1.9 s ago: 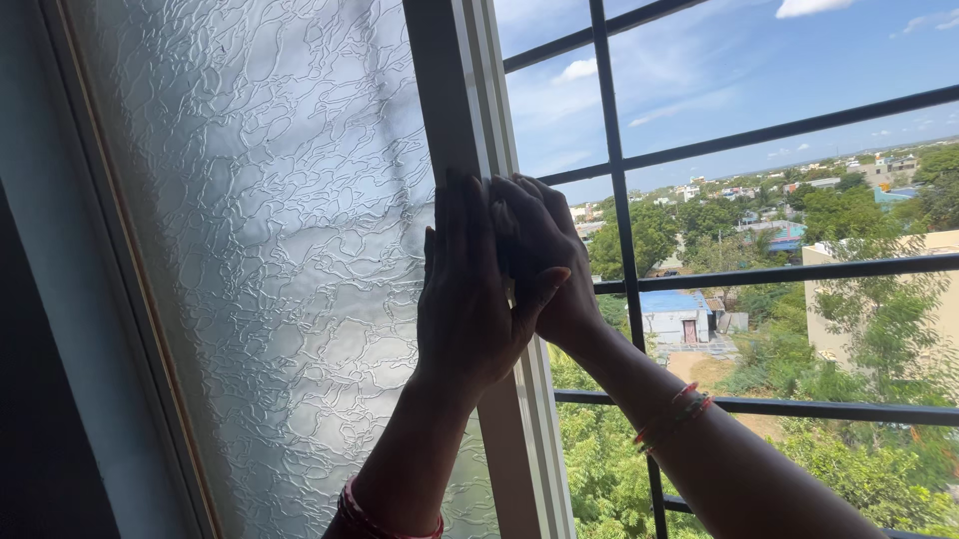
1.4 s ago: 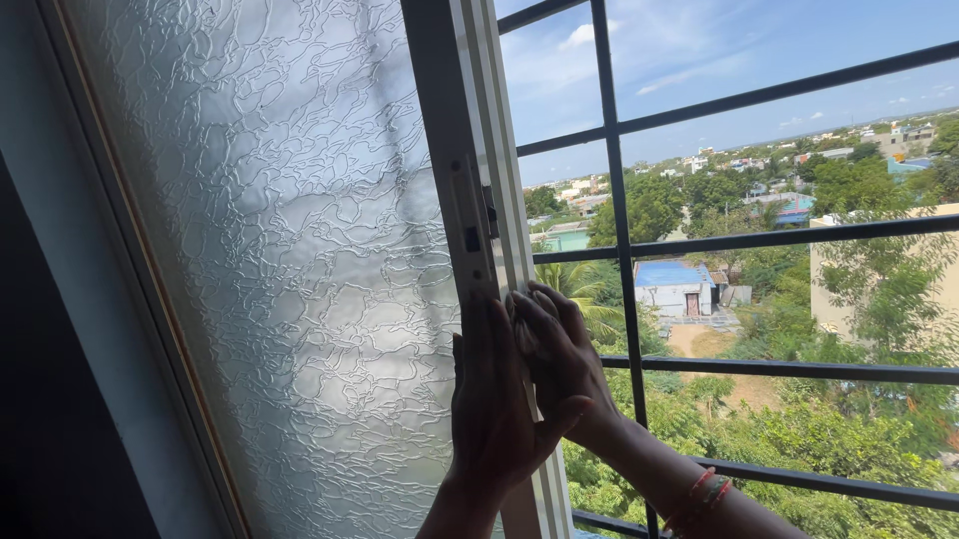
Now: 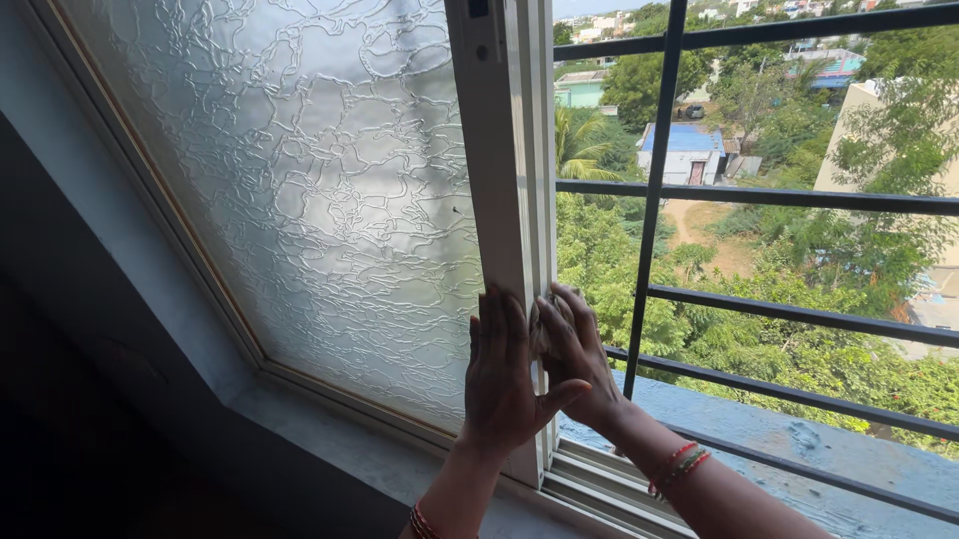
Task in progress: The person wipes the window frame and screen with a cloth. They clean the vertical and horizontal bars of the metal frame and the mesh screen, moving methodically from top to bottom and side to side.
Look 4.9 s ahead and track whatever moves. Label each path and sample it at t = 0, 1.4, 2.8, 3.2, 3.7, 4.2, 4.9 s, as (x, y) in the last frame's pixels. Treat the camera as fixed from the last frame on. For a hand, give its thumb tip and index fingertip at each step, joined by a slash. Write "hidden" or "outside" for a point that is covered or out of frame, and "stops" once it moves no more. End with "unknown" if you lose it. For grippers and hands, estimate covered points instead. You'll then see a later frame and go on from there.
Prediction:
crumpled beige cloth: (545, 329) (555, 435) (569, 424) (560, 410) (551, 301) (558, 268) (551, 135)
left hand: (588, 388)/(509, 295) (592, 512)/(527, 424) (587, 500)/(521, 419) (582, 466)/(517, 379) (584, 386)/(510, 288) (604, 344)/(520, 232) (614, 237)/(515, 102)
right hand: (542, 350)/(542, 300) (556, 463)/(547, 415) (565, 448)/(571, 399) (540, 443)/(554, 390) (536, 331)/(546, 281) (540, 302)/(548, 256) (545, 157)/(563, 95)

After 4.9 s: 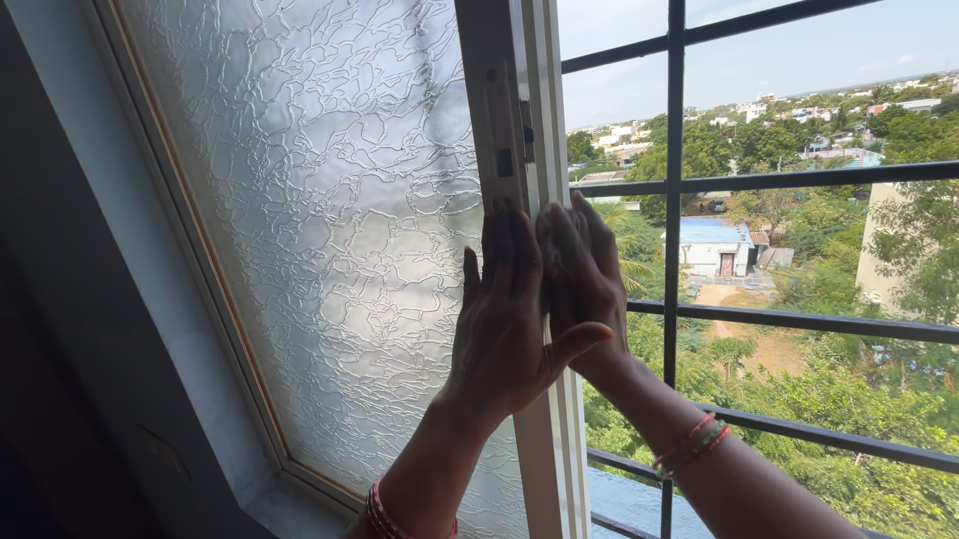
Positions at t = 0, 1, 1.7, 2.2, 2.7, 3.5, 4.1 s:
crumpled beige cloth: (550, 240) (546, 119) (586, 293) (589, 281) (707, 290) (747, 284) (911, 298)
sliding mesh window screen: hidden hidden hidden (570, 264) (572, 234) (593, 250) (635, 262)
left hand: (608, 334)/(514, 213) (608, 142)/(499, 7) (557, 164)/(502, 45) (551, 175)/(508, 68) (553, 184)/(502, 77) (570, 194)/(518, 80) (564, 185)/(522, 78)
right hand: (546, 259)/(559, 207) (540, 154)/(533, 86) (564, 284)/(575, 259) (568, 244)/(576, 251) (587, 260)/(581, 233) (648, 293)/(566, 238) (753, 296)/(678, 241)

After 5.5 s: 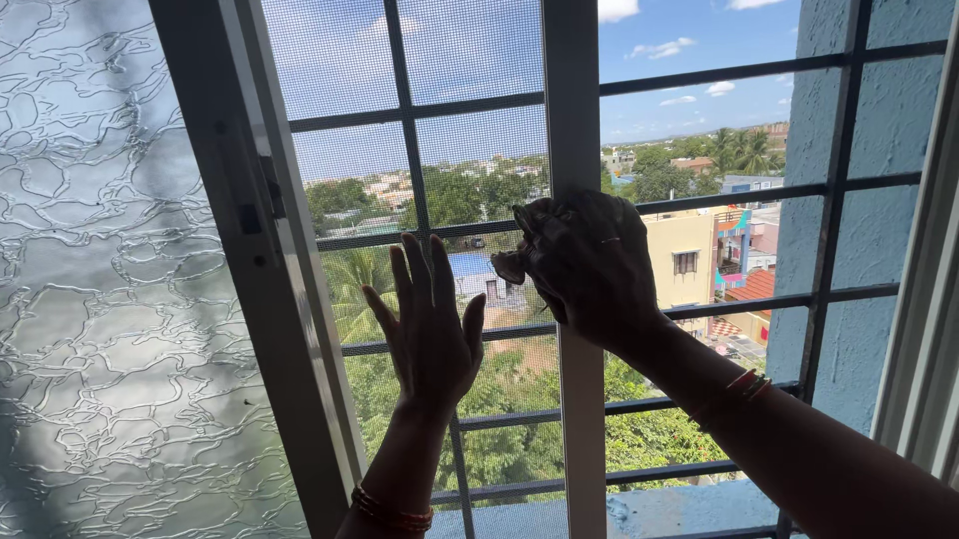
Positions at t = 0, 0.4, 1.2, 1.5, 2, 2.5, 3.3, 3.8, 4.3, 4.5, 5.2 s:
crumpled beige cloth: (536, 237) (628, 229) (888, 205) (916, 209) (957, 162) (916, 148) (814, 214) (805, 139) (825, 77) (803, 82) (726, 146)
sliding mesh window screen: (457, 269) (488, 269) (545, 253) (547, 248) (536, 251) stops
left hand: (482, 292)/(434, 240) (554, 293)/(513, 234) (776, 300)/(759, 229) (803, 299)/(785, 228) (827, 308)/(804, 235) (809, 295)/(788, 227) (741, 286)/(756, 241) (689, 212)/(664, 149) (677, 206)/(651, 145) (676, 205)/(649, 143) (660, 203)/(643, 143)
right hand: (521, 264)/(531, 247) (607, 251)/(617, 233) (869, 240)/(871, 217) (907, 237)/(903, 222) (892, 223)/(907, 155) (913, 180)/(937, 131) (840, 207)/(843, 168) (756, 185)/(790, 119) (794, 107)/(793, 80) (722, 129)/(784, 54) (709, 178)/(704, 154)

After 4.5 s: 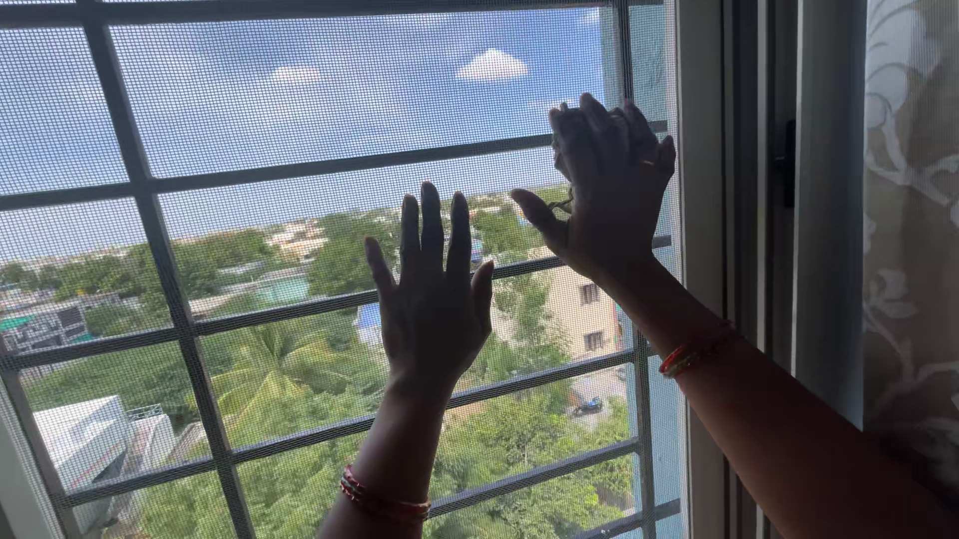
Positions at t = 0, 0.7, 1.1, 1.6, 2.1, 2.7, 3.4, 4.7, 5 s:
crumpled beige cloth: (584, 142) (525, 204) (493, 255) (467, 150) (298, 357) (254, 338) (161, 309) (270, 317) (238, 334)
left hand: (492, 263)/(457, 200) (477, 261)/(449, 200) (442, 265)/(429, 200) (323, 316)/(261, 253) (236, 344)/(193, 282) (196, 367)/(132, 314) (189, 408)/(140, 353) (204, 465)/(50, 383) (204, 429)/(144, 374)
right hand: (523, 186)/(562, 114) (514, 236)/(503, 213) (483, 296)/(459, 268) (445, 183)/(420, 159) (281, 408)/(242, 386) (241, 384)/(199, 365) (147, 343)/(117, 331) (255, 342)/(219, 327) (202, 383)/(171, 353)

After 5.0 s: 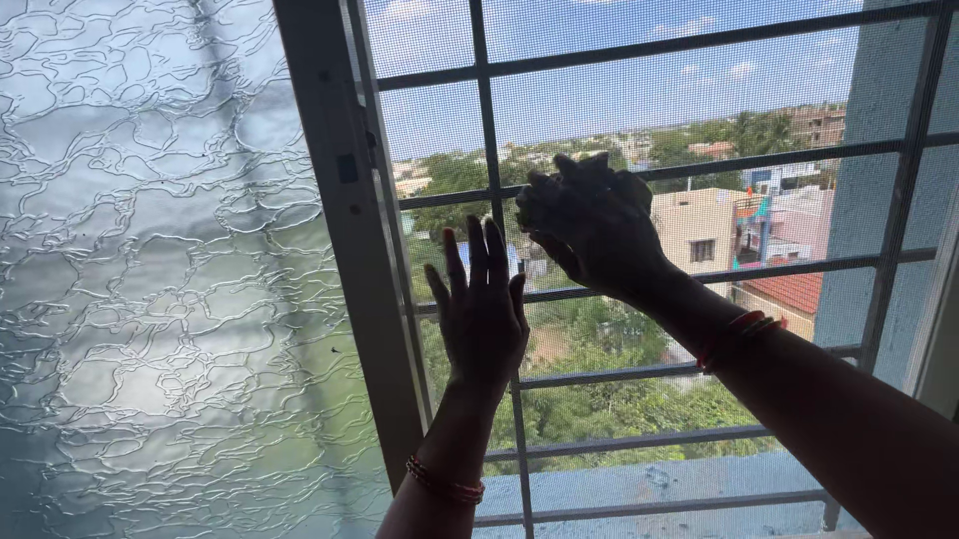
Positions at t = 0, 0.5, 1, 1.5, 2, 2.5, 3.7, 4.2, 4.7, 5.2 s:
crumpled beige cloth: (569, 195) (647, 230) (672, 190) (844, 164) (797, 211) (792, 226) outside outside (903, 357) (863, 280)
left hand: (521, 273)/(492, 222) (570, 265)/(535, 214) (600, 251)/(589, 203) (606, 252)/(591, 203) (686, 259)/(667, 206) (739, 254)/(706, 200) (788, 289)/(777, 234) (852, 369)/(849, 315) (841, 386)/(831, 324) (762, 330)/(744, 276)
right hand: (531, 234)/(521, 204) (631, 246)/(622, 218) (620, 227)/(641, 175) (802, 174)/(825, 141) (770, 229)/(757, 215) (767, 245)/(767, 223) outside outside (904, 372)/(891, 342) (841, 295)/(839, 275)

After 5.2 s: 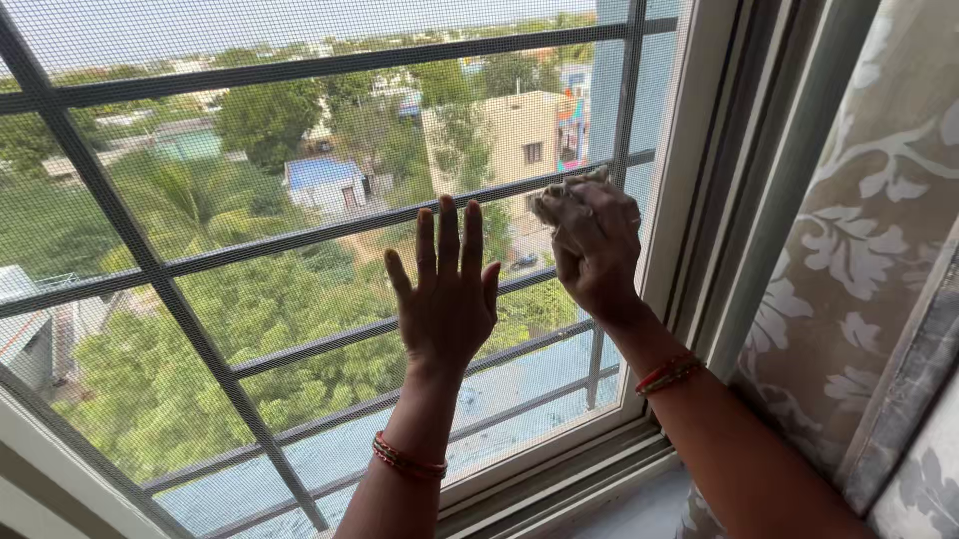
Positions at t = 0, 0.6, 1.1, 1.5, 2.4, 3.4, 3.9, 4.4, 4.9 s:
crumpled beige cloth: (569, 199) (514, 324) (414, 211) (405, 325) (297, 280) (168, 269) (303, 415) (49, 291) (254, 467)
left hand: (498, 260)/(471, 205) (491, 346)/(482, 297) (334, 271)/(284, 216) (345, 335)/(307, 291) (220, 346)/(159, 305) (163, 400)/(84, 356) (231, 429)/(105, 382) (281, 511)/(175, 474) outside/(173, 507)
right hand: (555, 216)/(548, 196) (504, 345)/(492, 336) (394, 249)/(381, 205) (391, 361)/(360, 347) (259, 319)/(220, 296) (121, 332)/(65, 291) (293, 479)/(259, 480) (1, 343)/outside (232, 530)/(191, 508)

